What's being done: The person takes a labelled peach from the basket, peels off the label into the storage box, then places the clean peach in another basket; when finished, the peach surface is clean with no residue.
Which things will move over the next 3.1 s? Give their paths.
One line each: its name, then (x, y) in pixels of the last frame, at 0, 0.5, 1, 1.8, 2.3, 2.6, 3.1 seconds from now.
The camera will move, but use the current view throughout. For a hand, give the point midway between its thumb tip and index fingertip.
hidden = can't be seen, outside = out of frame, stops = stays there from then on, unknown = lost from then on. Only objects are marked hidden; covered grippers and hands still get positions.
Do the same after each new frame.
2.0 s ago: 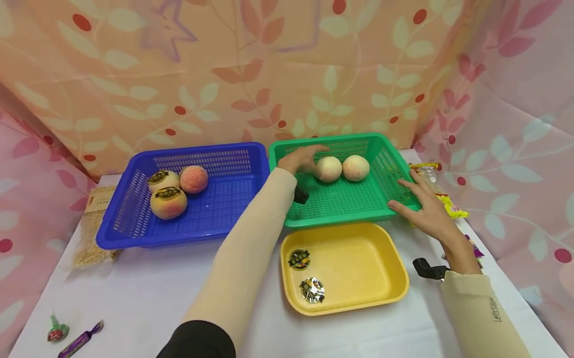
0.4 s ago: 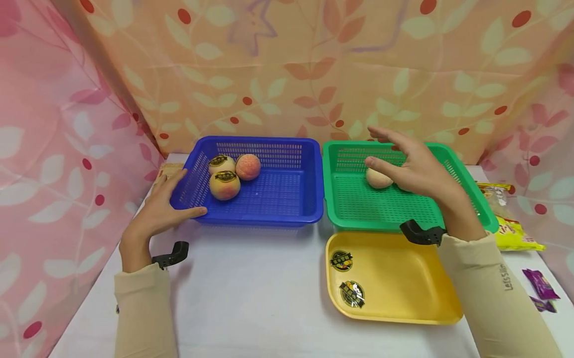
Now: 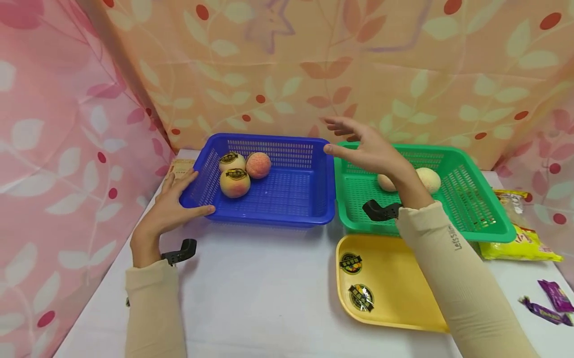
right hand: (323, 134) (280, 138) (261, 149) (258, 162) (264, 163) (261, 170) (267, 162)

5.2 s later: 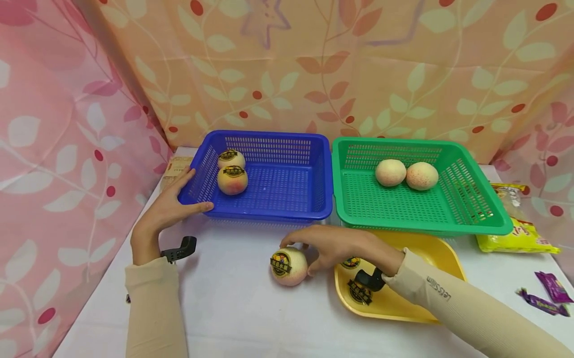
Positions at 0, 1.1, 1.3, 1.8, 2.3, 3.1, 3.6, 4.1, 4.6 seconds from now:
pink and cream peach: (289, 266) (263, 250) (263, 250) (263, 250) (265, 251) (284, 253) (288, 252) (282, 256) (282, 260)
black and gold label: (281, 264) hidden hidden hidden hidden hidden hidden (293, 244) (291, 257)
right hand: (293, 263) (299, 259) (302, 258) (312, 258) (316, 260) (315, 259) (315, 259) (314, 260) (308, 257)

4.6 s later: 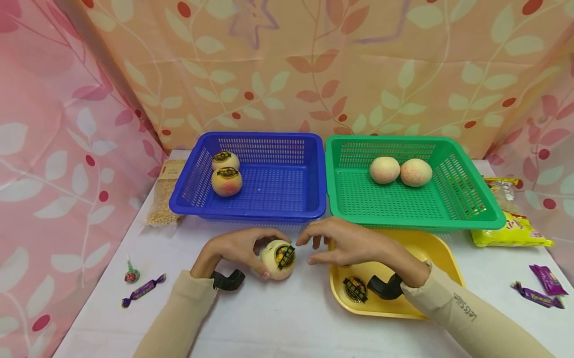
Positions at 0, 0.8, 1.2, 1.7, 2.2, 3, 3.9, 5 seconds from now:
pink and cream peach: (277, 261) (289, 264) (289, 264) (288, 263) (290, 261) (290, 262) (343, 215) (424, 185)
black and gold label: (285, 257) (292, 261) (293, 264) (298, 264) (342, 252) (372, 265) stops
left hand: (279, 263) (286, 268) (286, 268) (288, 266) (289, 264) (289, 264) (339, 218) (423, 184)
right hand: (302, 256) (281, 261) (283, 262) (292, 262) (335, 247) (372, 264) (454, 200) (472, 199)

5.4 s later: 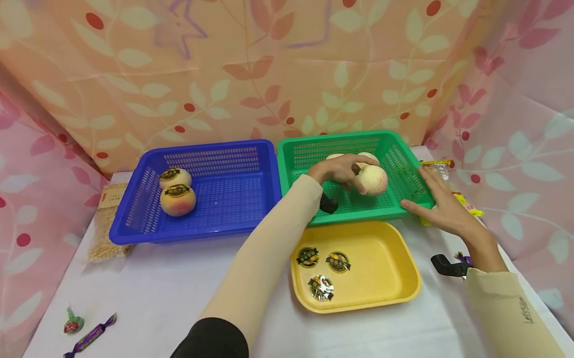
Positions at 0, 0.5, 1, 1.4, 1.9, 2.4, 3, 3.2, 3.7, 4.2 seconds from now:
pink and cream peach: (371, 180) (368, 187) (367, 202) stops
left hand: (373, 179) (370, 184) (359, 175) (340, 174) (307, 184) (254, 199) (167, 199) (147, 205) (133, 212) unknown

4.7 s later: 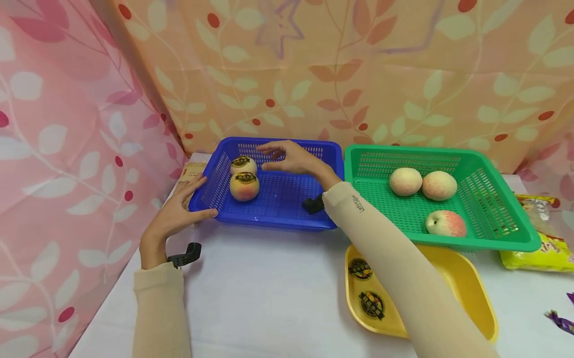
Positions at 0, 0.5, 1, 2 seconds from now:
yellow peach: (244, 187) (244, 186) (243, 187) (257, 157)
black and gold label: (246, 178) (246, 176) (245, 179) (262, 148)
right hand: (257, 159) (245, 176) (240, 183) (257, 153)

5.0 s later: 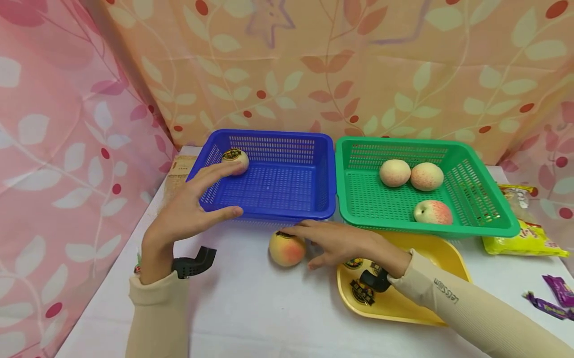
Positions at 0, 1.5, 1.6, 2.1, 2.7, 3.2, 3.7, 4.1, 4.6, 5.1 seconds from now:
yellow peach: (287, 249) (285, 235) (284, 235) (288, 247) (287, 259) (299, 262) stops
black and gold label: (286, 235) hidden hidden (295, 232) (292, 256) (303, 260) (304, 263) (335, 253) (391, 278) (393, 292)
left hand: (240, 190) (268, 239) (270, 236) (281, 241) (284, 255) (295, 262) stops
right hand: (293, 250) (312, 256) (312, 256) (313, 258) (310, 254) (293, 252) (292, 260) (329, 244) (384, 271) (392, 288)

